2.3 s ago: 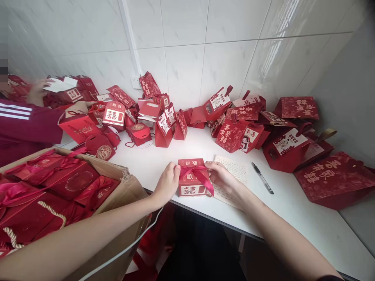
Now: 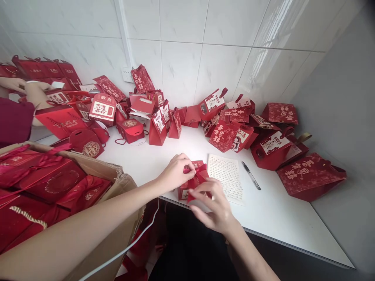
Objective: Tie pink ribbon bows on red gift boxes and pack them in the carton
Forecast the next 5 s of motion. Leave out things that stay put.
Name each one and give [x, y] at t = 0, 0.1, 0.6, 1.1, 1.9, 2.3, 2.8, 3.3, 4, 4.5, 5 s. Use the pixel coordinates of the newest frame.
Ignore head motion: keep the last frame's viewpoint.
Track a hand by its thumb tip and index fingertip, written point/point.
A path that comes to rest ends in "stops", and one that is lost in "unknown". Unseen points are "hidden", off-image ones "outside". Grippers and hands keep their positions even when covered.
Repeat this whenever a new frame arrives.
left hand: [194, 172]/[194, 174] [195, 172]/[194, 174] [194, 171]/[195, 174] [195, 170]/[194, 172] [195, 170]/[195, 172] [195, 170]/[195, 173] [194, 170]/[194, 172] [187, 160]/[181, 160] [185, 160]/[182, 168] [188, 161]/[183, 166] [190, 172]/[194, 162]
right hand: [199, 202]/[195, 194] [218, 193]/[212, 191] [210, 191]/[212, 207] [197, 206]/[196, 223] [178, 196]/[174, 219] [220, 184]/[215, 202] [220, 184]/[219, 198] [195, 160]/[203, 171] [205, 164]/[208, 174] [219, 152]/[217, 158] [93, 269]/[101, 203]

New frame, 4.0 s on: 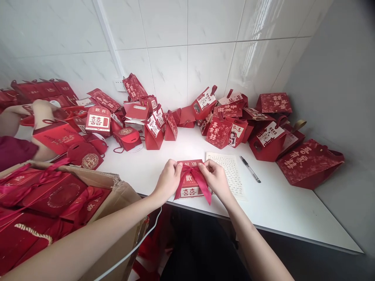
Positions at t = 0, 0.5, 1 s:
left hand: [180, 162]/[178, 169] [183, 162]/[178, 168] [185, 172]/[189, 162]
right hand: [199, 163]/[204, 173] [208, 150]/[207, 156] [90, 277]/[94, 213]

